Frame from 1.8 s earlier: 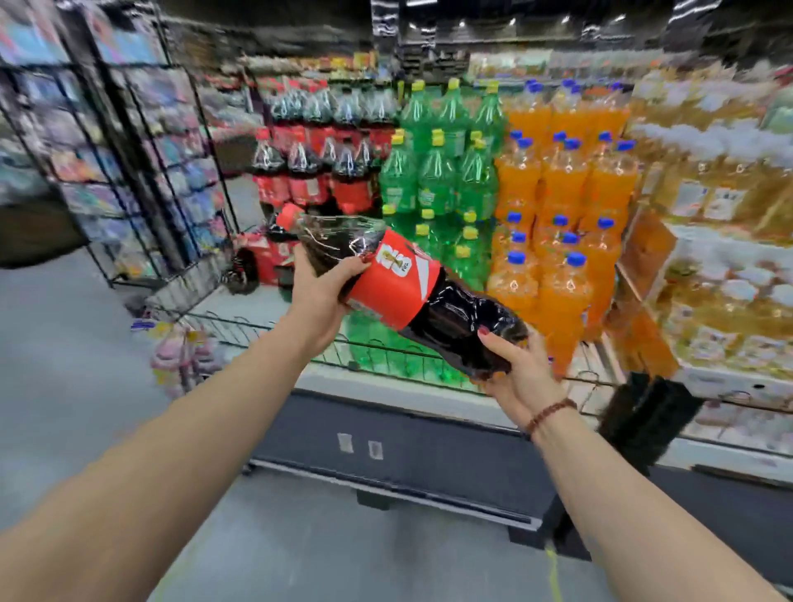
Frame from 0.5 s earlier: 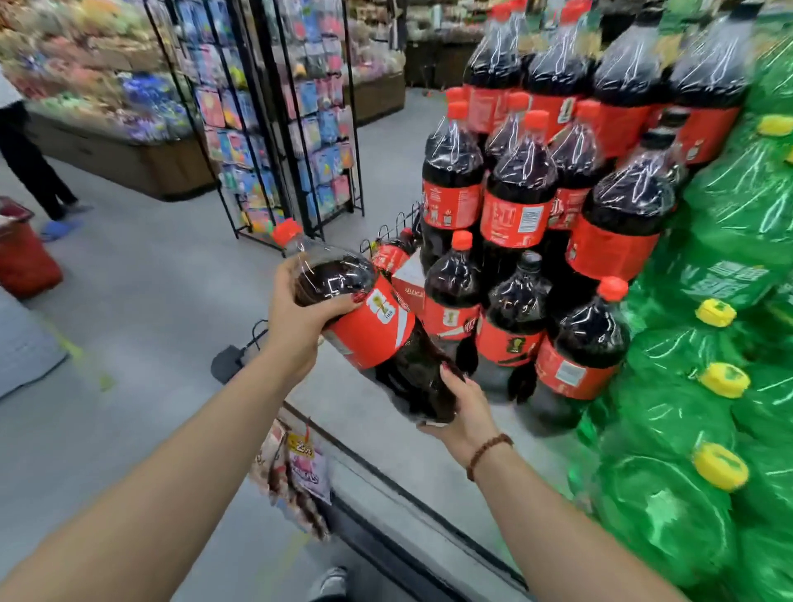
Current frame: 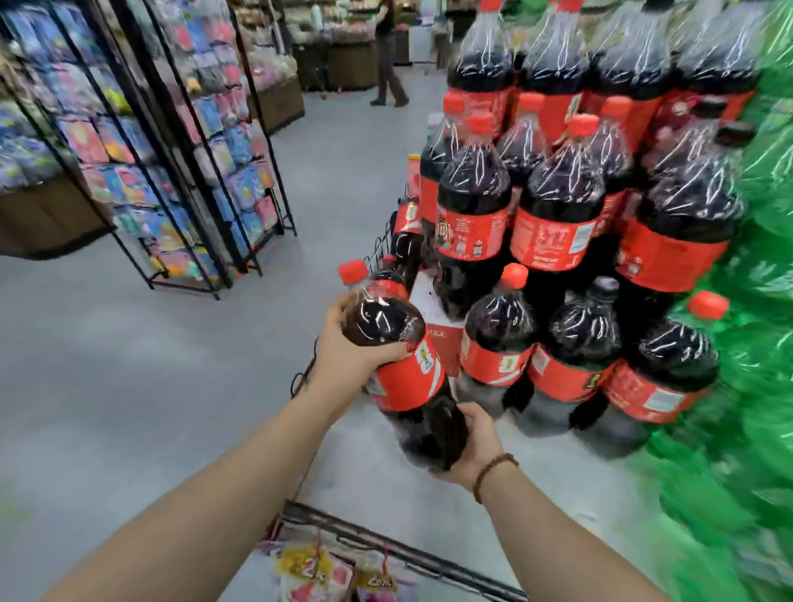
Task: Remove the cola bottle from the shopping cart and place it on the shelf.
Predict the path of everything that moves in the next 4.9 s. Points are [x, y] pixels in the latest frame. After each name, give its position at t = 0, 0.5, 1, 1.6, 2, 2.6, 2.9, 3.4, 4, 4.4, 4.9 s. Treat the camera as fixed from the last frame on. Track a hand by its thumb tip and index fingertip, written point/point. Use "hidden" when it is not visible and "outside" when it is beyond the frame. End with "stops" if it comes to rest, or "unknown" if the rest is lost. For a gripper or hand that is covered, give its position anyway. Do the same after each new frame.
red-capped cola bottle: [403, 370] [410, 358] [423, 354] [402, 363] [400, 350] [404, 313] [405, 310] [408, 318] [446, 366] hidden hidden
left hand: [412, 358]/[367, 299] [431, 359]/[394, 302] [453, 370]/[426, 300] [440, 404]/[391, 339] [437, 409]/[398, 359] [434, 368]/[405, 328] [432, 367]/[403, 326] [421, 378]/[397, 356] [644, 514]/[635, 470] outside unknown
right hand: [452, 409]/[431, 414] [446, 411]/[428, 413] [449, 386]/[439, 383] [407, 314]/[419, 292] [402, 300]/[412, 295] [408, 271]/[417, 263] [410, 273]/[418, 266] [434, 312]/[444, 288] [745, 547]/[771, 525] unknown

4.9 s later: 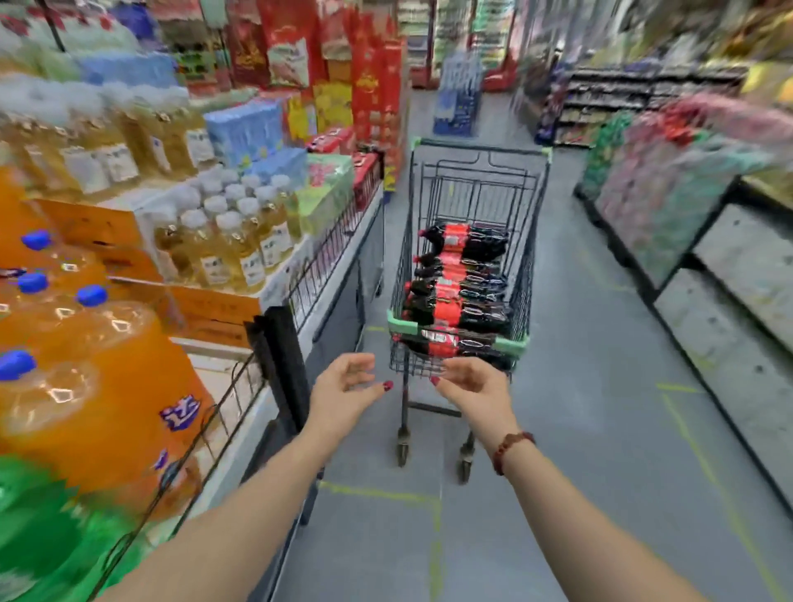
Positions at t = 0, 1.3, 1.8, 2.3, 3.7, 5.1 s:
black-capped cola bottle: [456, 315] [456, 315] [459, 314] [457, 315] [406, 201] hidden
left hand: [388, 385]/[375, 361] [450, 280]/[430, 295] [435, 296]/[425, 312] [433, 303]/[434, 308] [388, 170]/[350, 175] unknown
right hand: [435, 381]/[438, 368] [489, 289]/[497, 283] [483, 302]/[500, 304] [483, 296]/[503, 313] [455, 209]/[445, 200] unknown

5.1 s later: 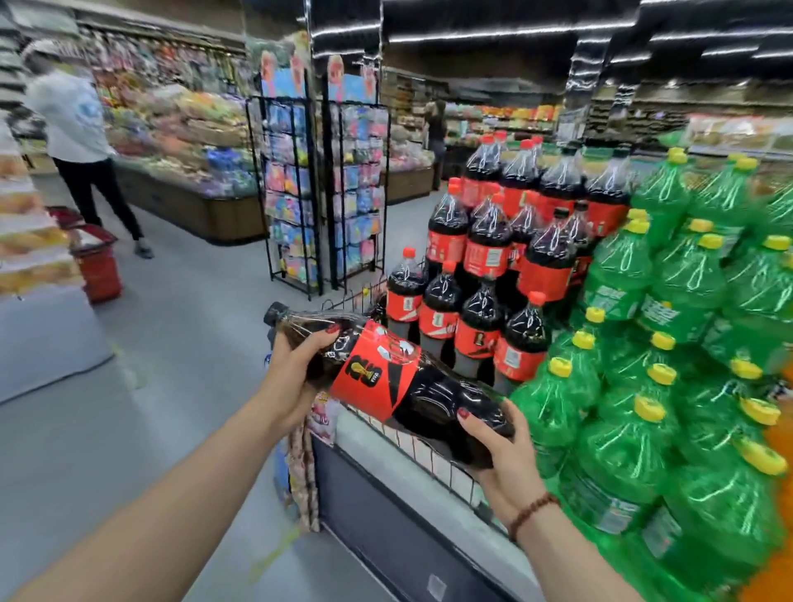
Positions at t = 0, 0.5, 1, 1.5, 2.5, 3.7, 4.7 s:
black-capped cola bottle: [390, 382] [408, 329] [429, 333] [453, 355] [457, 345] [491, 357] [475, 357]
left hand: [342, 337]/[322, 322] [378, 288]/[364, 281] [425, 299]/[415, 285] [462, 323]/[452, 304] [468, 348]/[472, 316] [487, 408]/[496, 372] [518, 497]/[526, 463]
right hand: [456, 423]/[483, 393] [453, 362]/[469, 349] [450, 362]/[455, 375] [473, 394]/[464, 395] [454, 295]/[472, 290] [507, 318]/[516, 316] [575, 508]/[608, 491]

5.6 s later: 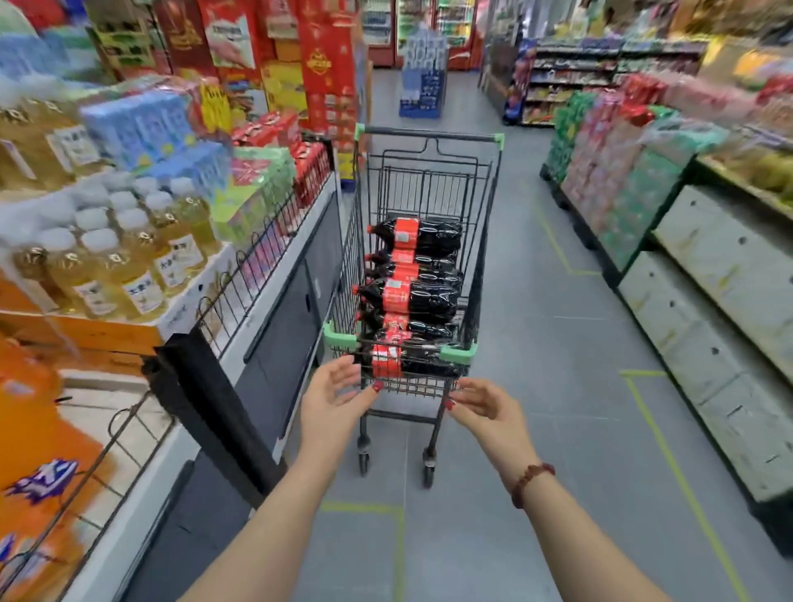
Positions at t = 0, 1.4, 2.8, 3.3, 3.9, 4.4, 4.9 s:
red-capped cola bottle: [409, 298] [409, 298] [405, 275] [393, 234] [294, 257] outside hidden
left hand: [375, 387]/[357, 360] [381, 269]/[366, 275] [379, 250]/[375, 259] [373, 205]/[355, 221] [280, 238]/[245, 255] outside unknown
right hand: [446, 405]/[454, 384] [425, 267]/[438, 265] [428, 244]/[447, 262] [436, 218]/[443, 220] [360, 227]/[344, 217] [205, 490]/[150, 468] unknown

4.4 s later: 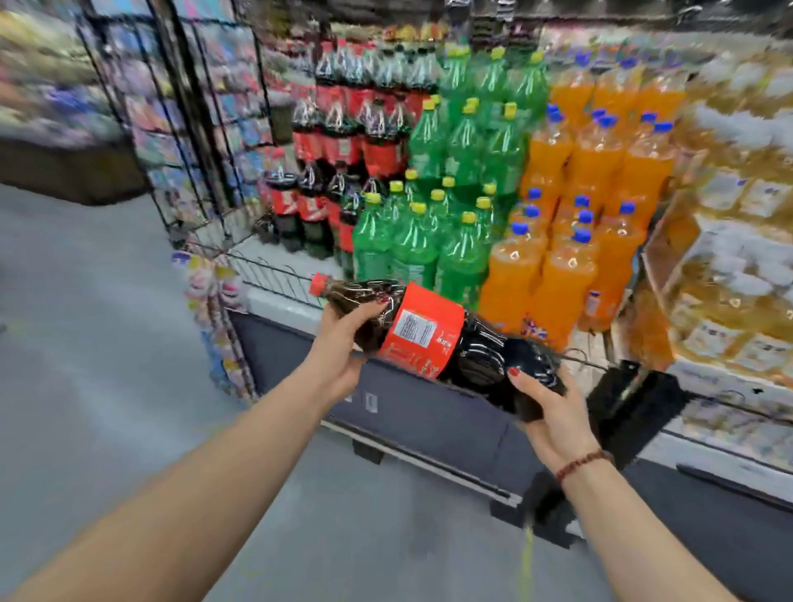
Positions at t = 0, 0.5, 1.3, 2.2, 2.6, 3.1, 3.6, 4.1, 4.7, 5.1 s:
red-capped cola bottle: [436, 338] [260, 270] [250, 204] [292, 222] [277, 207] [291, 206] [310, 211] stops
left hand: [389, 303]/[373, 291] [207, 247]/[192, 235] [225, 180]/[210, 172] [288, 201]/[280, 185] [282, 197]/[276, 185] [295, 218]/[297, 200] [311, 243]/[317, 228] [315, 248]/[319, 231] [310, 254]/[310, 251] [362, 280]/[368, 265]
right hand: [507, 377]/[522, 348] [319, 284]/[335, 274] [285, 223]/[296, 223] [305, 250]/[312, 263] [278, 182]/[286, 177] [287, 175]/[294, 172] [309, 179]/[313, 181] [309, 178]/[311, 167] [337, 226]/[338, 216] [382, 297]/[387, 290]

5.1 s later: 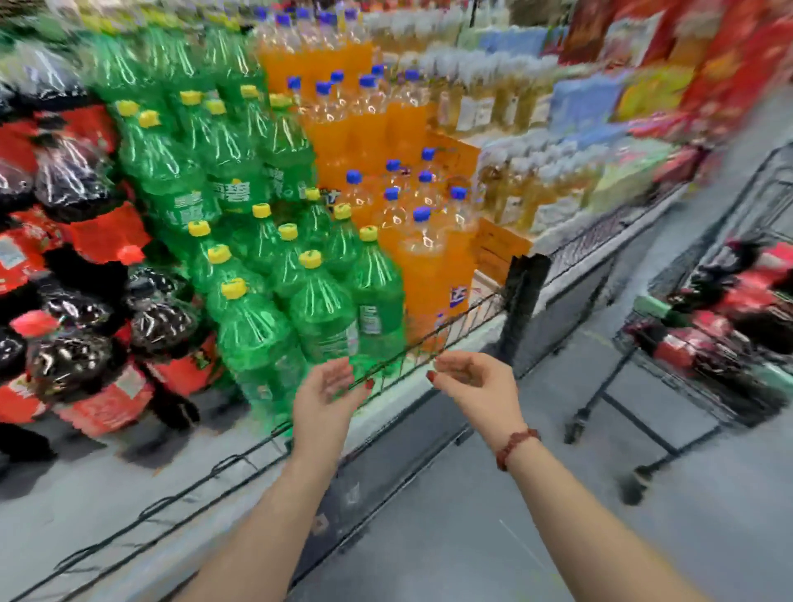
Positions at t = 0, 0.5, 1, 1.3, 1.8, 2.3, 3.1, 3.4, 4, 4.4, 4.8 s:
black-capped cola bottle: hidden [759, 314] [759, 314] [759, 314] [759, 314] [759, 314] [765, 306] [773, 288] outside [747, 222] [620, 277]
left hand: [367, 388]/[350, 365] [632, 355]/[630, 328] [718, 310]/[709, 289] [748, 294]/[735, 277] [771, 267]/[748, 259] [750, 285]/[711, 286] [738, 287]/[729, 287] [743, 269]/[734, 268] [768, 219]/[757, 214] [744, 222]/[706, 217] [621, 301]/[580, 298]
right hand: [429, 378]/[436, 365] [699, 379]/[719, 370] [792, 338]/outside outside outside outside outside outside outside outside [709, 246]/[649, 231]

